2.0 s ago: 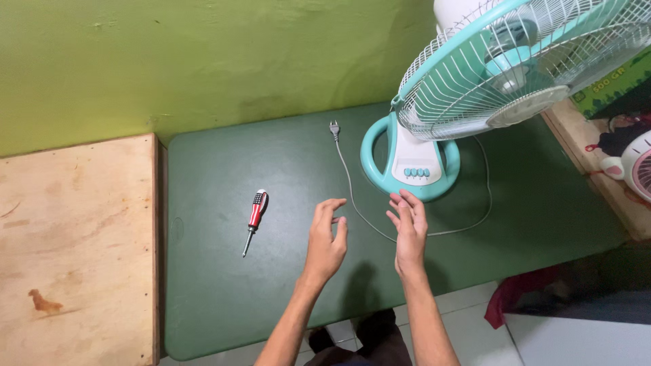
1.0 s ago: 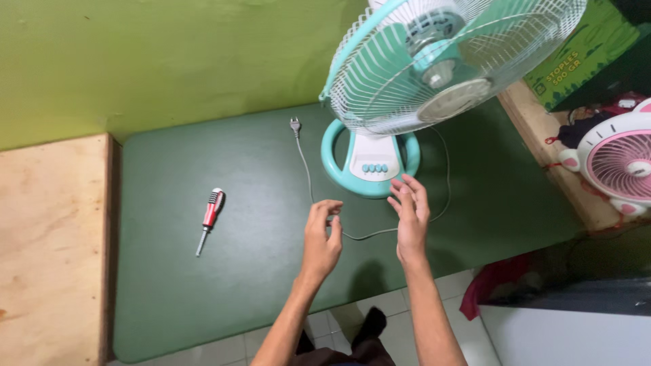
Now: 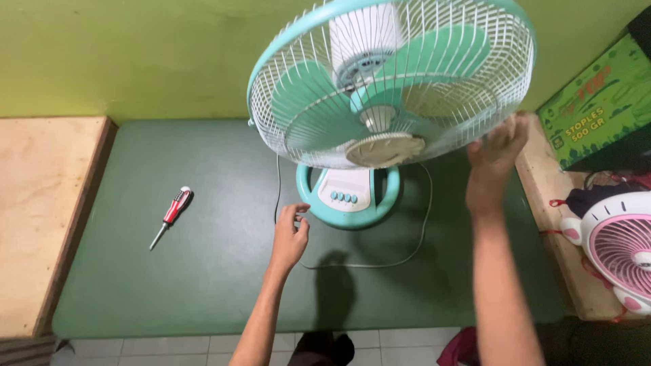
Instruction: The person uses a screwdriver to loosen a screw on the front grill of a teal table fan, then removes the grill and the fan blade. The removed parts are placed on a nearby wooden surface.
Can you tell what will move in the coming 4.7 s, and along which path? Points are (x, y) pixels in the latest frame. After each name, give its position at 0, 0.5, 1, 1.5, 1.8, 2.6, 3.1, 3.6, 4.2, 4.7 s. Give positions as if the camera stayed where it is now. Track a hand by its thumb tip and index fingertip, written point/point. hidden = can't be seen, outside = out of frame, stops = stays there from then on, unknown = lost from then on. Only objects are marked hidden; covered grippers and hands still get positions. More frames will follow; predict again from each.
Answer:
teal and white table fan: (374, 112) (385, 113) (398, 115) (451, 92) (470, 93) (479, 126) (419, 146) (408, 152) (395, 156) (398, 155)
left hand: (302, 221)/(306, 207) (310, 203)/(307, 206) (313, 191)/(296, 193) (340, 168)/(325, 164) (348, 154)/(336, 149) (340, 166)/(336, 158) (309, 173)/(304, 167) (318, 162)/(309, 153) (309, 159)/(301, 154) (315, 140)/(292, 141)
right hand: (492, 134)/(519, 114) (486, 136)/(505, 93) (510, 144)/(516, 110) (571, 134)/(563, 120) (601, 141)/(582, 132) (590, 186)/(582, 177) (519, 199)/(507, 202) (503, 204)/(487, 194) (489, 205)/(479, 201) (477, 209)/(477, 203)

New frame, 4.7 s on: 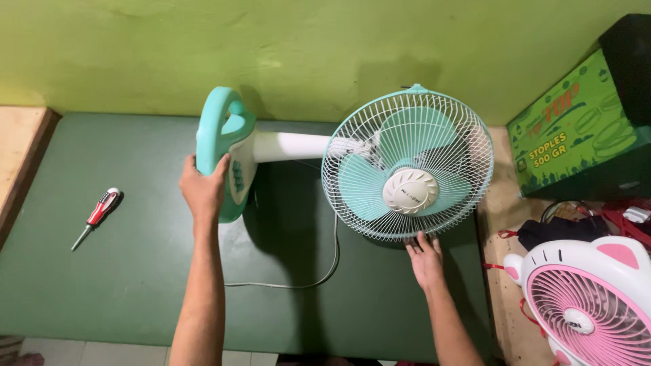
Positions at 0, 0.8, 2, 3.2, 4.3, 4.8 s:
teal and white table fan: (361, 163) (373, 156) stops
stars-and-stripes screwdriver: (99, 215) (99, 215) (99, 215) (114, 226) (210, 270) (356, 305)
left hand: (226, 157)/(204, 156) (180, 219)/(180, 209) (53, 261)/(58, 251) (48, 252)/(65, 235) (170, 276)/(190, 266) (257, 269)/(278, 251)
right hand: (420, 233)/(424, 226) (248, 206)/(255, 209) (120, 232)/(131, 221) (112, 221)/(127, 208) (239, 264)/(250, 259) (386, 312)/(389, 304)

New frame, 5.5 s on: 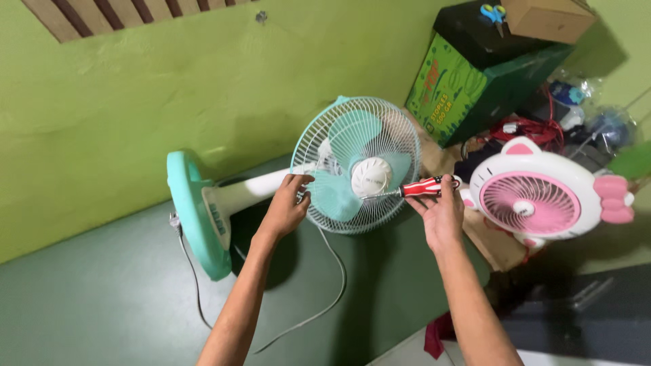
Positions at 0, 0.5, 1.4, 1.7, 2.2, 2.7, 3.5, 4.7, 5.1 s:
teal and white table fan: (310, 178) (313, 169) (317, 175) (321, 181) (328, 196) (321, 196) stops
stars-and-stripes screwdriver: (415, 189) (412, 129) (394, 91) (400, 99) (405, 113) (408, 114) (380, 101) stops
left hand: (309, 196)/(313, 180) (326, 139)/(302, 123) (339, 142)/(299, 130) (343, 149)/(304, 137) (347, 159)/(313, 153) (347, 125)/(338, 130) (347, 130)/(337, 133) (340, 135)/(332, 136) (338, 134)/(332, 133)
right hand: (447, 178)/(437, 181) (437, 121)/(424, 127) (411, 78)/(402, 82) (416, 86)/(406, 92) (423, 101)/(411, 106) (422, 104)/(416, 108) (405, 88)/(398, 91) (408, 92)/(405, 96) (409, 94)/(404, 98)

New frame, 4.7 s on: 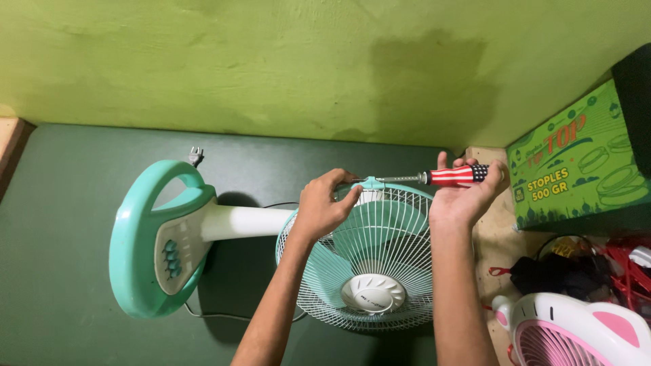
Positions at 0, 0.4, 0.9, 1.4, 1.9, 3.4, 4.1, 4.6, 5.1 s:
teal and white table fan: (308, 242) (306, 241) (307, 241) (307, 244) (305, 242) (301, 244) (294, 245) stops
right hand: (499, 165)/(495, 165) (499, 169)/(491, 167) (498, 169)/(493, 166) (496, 167)/(498, 167) (495, 161)/(500, 163) (485, 162)/(485, 151) (486, 158)/(493, 156) (496, 163)/(491, 153) (490, 165)/(490, 153)

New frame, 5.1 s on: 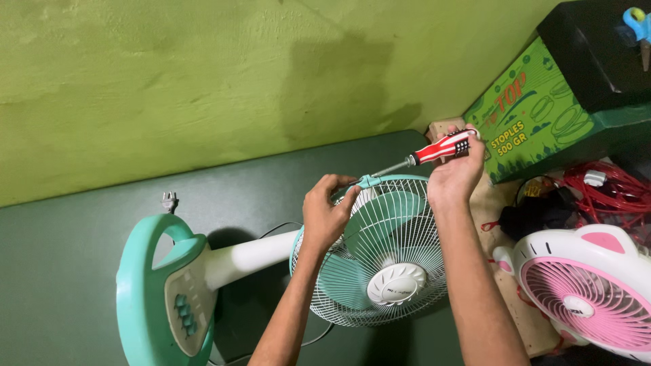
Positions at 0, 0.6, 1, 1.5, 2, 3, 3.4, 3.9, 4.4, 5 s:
right hand: (473, 137)/(468, 127) (477, 133)/(472, 128) (472, 138)/(469, 126) (468, 134)/(468, 130) stops

